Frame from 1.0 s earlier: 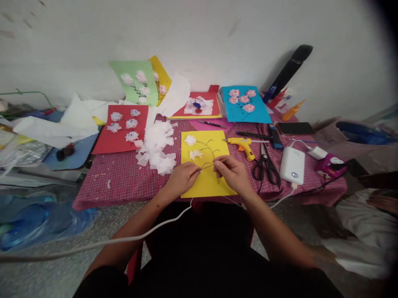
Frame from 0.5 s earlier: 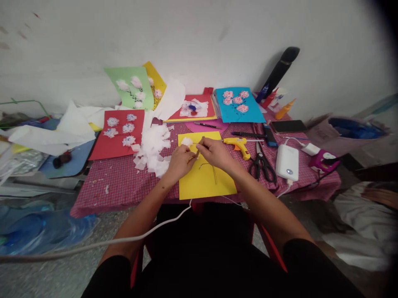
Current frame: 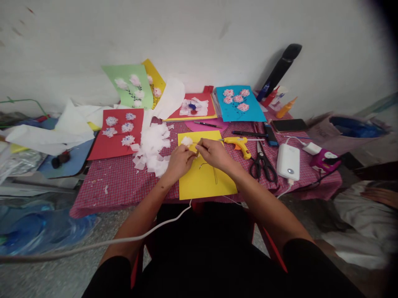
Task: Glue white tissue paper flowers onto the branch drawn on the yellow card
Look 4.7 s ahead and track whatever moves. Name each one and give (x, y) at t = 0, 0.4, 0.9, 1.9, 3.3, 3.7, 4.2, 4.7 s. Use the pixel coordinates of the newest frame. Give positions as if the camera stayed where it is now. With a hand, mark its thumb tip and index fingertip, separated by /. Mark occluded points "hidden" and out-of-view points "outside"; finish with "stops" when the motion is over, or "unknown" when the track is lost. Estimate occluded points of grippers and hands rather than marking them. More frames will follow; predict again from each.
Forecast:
right hand: (198, 147)/(198, 151) (194, 149)/(197, 154) (196, 147)/(199, 153) (203, 149)/(204, 154) stops

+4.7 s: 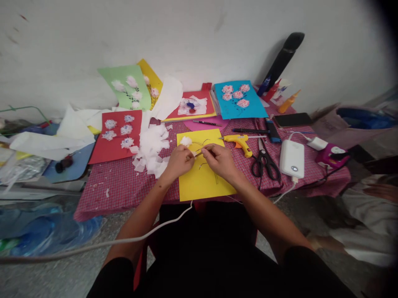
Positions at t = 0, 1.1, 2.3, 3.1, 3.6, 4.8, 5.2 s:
thin metal tweezers: (200, 153) (204, 155) (201, 155) (199, 155) (198, 155) (188, 166) (194, 164)
left hand: (193, 158)/(193, 159) (188, 161)/(191, 157) (193, 160)/(193, 158) (193, 157)/(193, 159) (194, 157)/(194, 159) (159, 165)/(160, 164) (167, 157)/(169, 160)
right hand: (204, 151)/(202, 153) (209, 153)/(206, 155) (205, 155)/(202, 155) (202, 154)/(199, 155) (199, 152)/(200, 157) (191, 169)/(186, 167) (200, 169)/(197, 165)

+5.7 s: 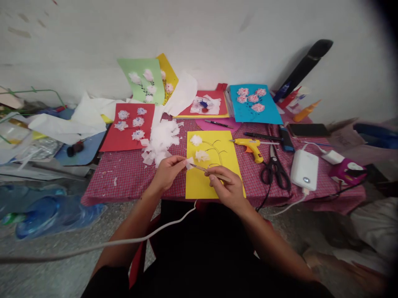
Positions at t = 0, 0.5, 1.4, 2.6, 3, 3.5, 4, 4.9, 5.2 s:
thin metal tweezers: (203, 170) (215, 176) (210, 160) (216, 163) (212, 163) (213, 167) (198, 167) stops
small white tissue piece: (190, 163) (204, 174) (200, 158) (198, 159) (199, 158) hidden hidden hidden hidden
left hand: (187, 164)/(187, 163) (202, 174)/(203, 175) (201, 163)/(201, 156) (198, 163)/(200, 155) (196, 163)/(200, 159) (196, 162)/(201, 158) (166, 163)/(169, 163) (177, 161)/(175, 163) (176, 158)/(177, 160)
right hand: (212, 178)/(207, 174) (224, 178)/(221, 177) (212, 162)/(208, 161) (222, 164)/(219, 163) (215, 167)/(211, 166) (215, 170)/(212, 168) (200, 170)/(195, 169) (201, 169)/(196, 167) (204, 170)/(199, 168)

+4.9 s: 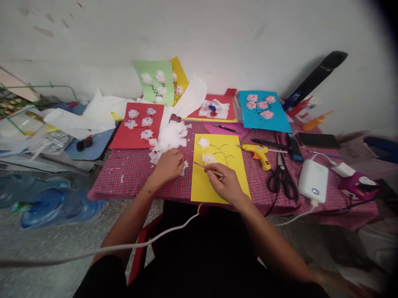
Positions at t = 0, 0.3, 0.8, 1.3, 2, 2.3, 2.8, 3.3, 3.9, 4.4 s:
thin metal tweezers: (206, 168) (209, 169) (207, 168) (205, 169) (218, 178) (220, 180) (217, 167) (216, 165) (207, 156) (212, 159)
small white tissue piece: hidden (184, 157) (193, 158) (193, 162) (204, 174) (208, 179) (208, 164) (207, 161) stops
left hand: (184, 163)/(182, 164) (183, 159)/(184, 162) (189, 158)/(189, 159) (191, 163)/(190, 163) (205, 178)/(203, 178) (206, 181)/(206, 182) (206, 166)/(204, 169) (202, 165)/(207, 158) (197, 165)/(204, 157) (198, 165)/(204, 159)
right hand: (209, 173)/(205, 170) (212, 173)/(207, 171) (215, 177)/(209, 173) (216, 178)/(210, 175) (232, 178)/(228, 177) (232, 179)/(229, 181) (222, 169)/(219, 167) (222, 167)/(218, 164) (210, 154)/(208, 157) (216, 155)/(212, 160)

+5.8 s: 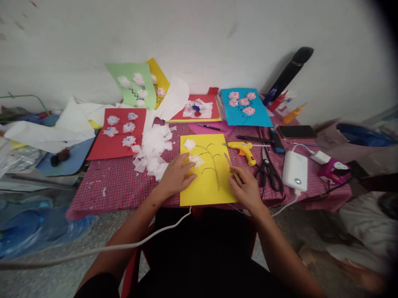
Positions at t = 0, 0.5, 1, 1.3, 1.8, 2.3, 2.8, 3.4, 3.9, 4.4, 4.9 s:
thin metal tweezers: (230, 164) (205, 165) (205, 169) (204, 166) (204, 167) (211, 167) (219, 175) stops
yellow hot glue gun: (244, 150) (244, 150) (244, 150) (244, 150) (244, 150) (244, 150) (243, 148) (235, 149) (210, 160) (225, 152) (210, 160)
right hand: (231, 178)/(229, 170) (216, 172)/(212, 171) (211, 176)/(206, 173) (212, 173)/(208, 171) (211, 172)/(207, 171) (220, 175)/(216, 171) (247, 156)/(252, 155) (235, 160)/(232, 155) (214, 169)/(215, 170) (216, 161)/(216, 159) (211, 167)/(209, 165)

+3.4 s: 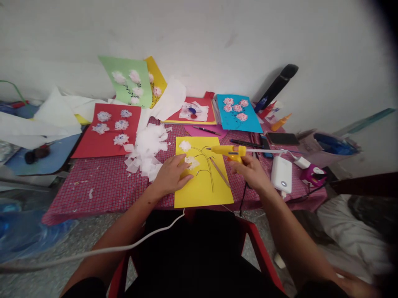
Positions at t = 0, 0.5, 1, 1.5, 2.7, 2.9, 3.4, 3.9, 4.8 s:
yellow hot glue gun: (230, 152) (206, 162) (221, 154) (205, 162) stops
right hand: (230, 163)/(227, 158) (210, 171)/(211, 172) (212, 162)/(212, 161) (207, 169)/(204, 167) (205, 168)/(203, 166) stops

